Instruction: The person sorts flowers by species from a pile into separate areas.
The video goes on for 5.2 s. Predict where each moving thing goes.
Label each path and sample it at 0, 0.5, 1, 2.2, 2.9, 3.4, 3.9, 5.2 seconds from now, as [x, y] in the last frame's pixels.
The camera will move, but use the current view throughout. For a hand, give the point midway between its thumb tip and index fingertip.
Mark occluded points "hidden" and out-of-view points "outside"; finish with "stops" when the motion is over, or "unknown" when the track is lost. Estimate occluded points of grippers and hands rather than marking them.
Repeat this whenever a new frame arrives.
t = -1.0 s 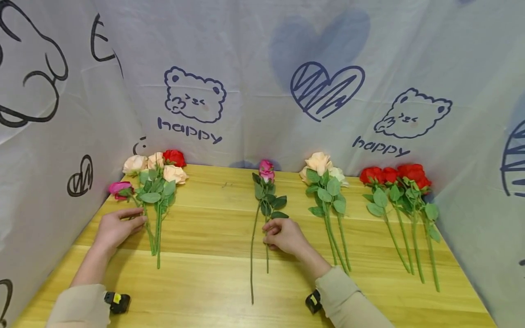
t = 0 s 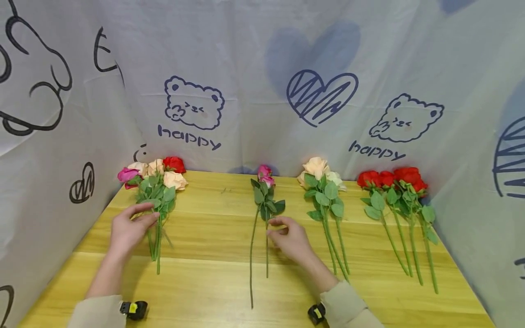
pink rose: [144, 200] [189, 187] [233, 189] [254, 216] stops
left hand: [162, 206] [203, 198] [239, 202] [255, 215] [255, 218] [248, 213] [211, 198] [138, 225]
right hand: [266, 223] [259, 217] [245, 227] [250, 252] stops

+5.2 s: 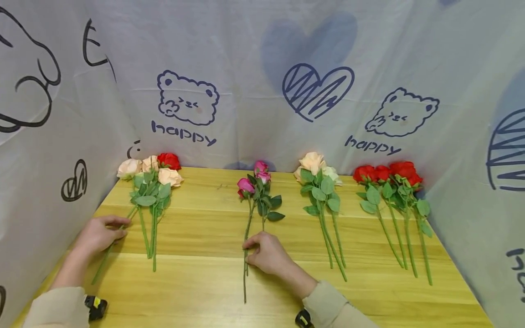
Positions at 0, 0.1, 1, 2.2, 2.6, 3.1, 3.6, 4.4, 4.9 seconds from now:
red rose: [145, 196] [145, 196] [145, 192] [212, 161] [231, 164] [239, 168] [256, 173] [323, 179] [373, 189]
left hand: [133, 223] [133, 222] [145, 209] [223, 194] [239, 195] [246, 198] [259, 199] [250, 224] [248, 228]
right hand: [244, 251] [244, 251] [251, 229] [239, 221] [239, 226] [247, 232] [263, 239] [324, 244] [369, 247]

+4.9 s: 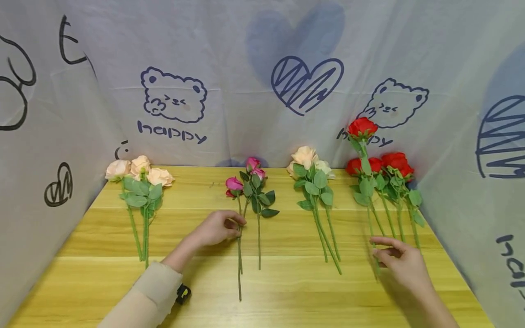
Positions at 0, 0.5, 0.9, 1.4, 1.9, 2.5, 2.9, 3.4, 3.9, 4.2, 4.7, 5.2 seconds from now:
red rose: [366, 182] [385, 203] [384, 203] stops
leafy peach rose: [144, 199] [144, 199] [144, 199] [144, 199] [144, 199] [144, 199] [143, 199] [153, 197] [156, 197] [156, 191] [157, 169] [196, 161]
left hand: [242, 225] [242, 226] [242, 227] [242, 224] [206, 206] [154, 216] [156, 226] [152, 227] [153, 226] [154, 225] [168, 211] [208, 204]
right hand: [363, 239] [389, 248] [389, 248] [388, 248] [387, 248] [387, 248] [388, 249] [388, 248] [388, 247] [387, 241] [365, 221] [323, 214]

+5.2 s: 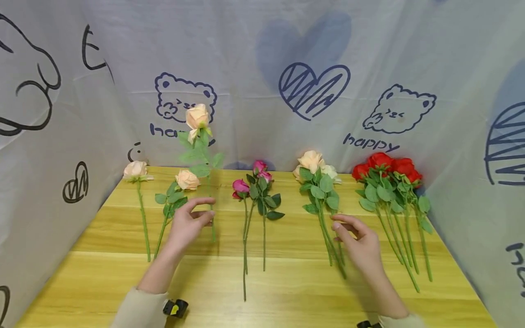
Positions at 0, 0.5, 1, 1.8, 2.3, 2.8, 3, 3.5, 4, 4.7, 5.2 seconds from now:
leafy peach rose: [205, 162] [229, 157] [245, 162] [258, 169] [299, 174] [326, 192] [327, 198] stops
left hand: [215, 204] [244, 197] [258, 200] [266, 206] [237, 204] [195, 204] [189, 206] [174, 211] [170, 225] stops
right hand: [328, 217] [284, 216] [261, 219] [271, 223] [306, 228] [334, 236] [333, 239] [328, 241] stops

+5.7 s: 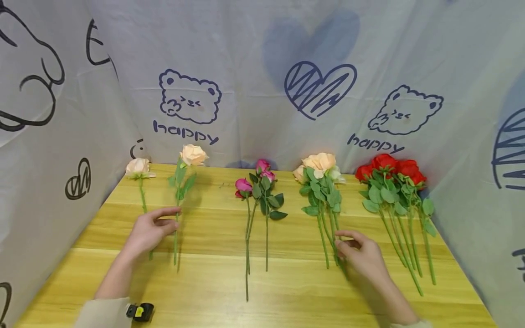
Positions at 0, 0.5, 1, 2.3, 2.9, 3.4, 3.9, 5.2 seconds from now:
leafy peach rose: [180, 189] [214, 176] [252, 169] [290, 175] [309, 200] [305, 201] stops
left hand: [183, 214] [219, 202] [253, 195] [249, 199] [192, 203] [158, 207] [154, 215] [149, 217]
right hand: [329, 233] [297, 224] [262, 226] [292, 226] [313, 237] stops

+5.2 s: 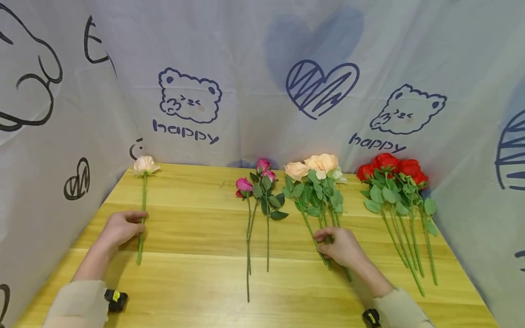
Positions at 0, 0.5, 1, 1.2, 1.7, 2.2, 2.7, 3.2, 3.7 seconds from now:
pale leafless rose: [144, 200] [148, 191] [176, 170] [196, 171] [236, 167] [265, 170] [290, 181] [306, 187] [313, 195]
left hand: [149, 217] [158, 209] [189, 195] [206, 193] [243, 195] [269, 200] [292, 195] [309, 197] [314, 204]
right hand: [311, 239] [314, 230] [310, 215] [298, 213] [263, 220] [266, 229] [294, 235] [314, 238] [316, 244]

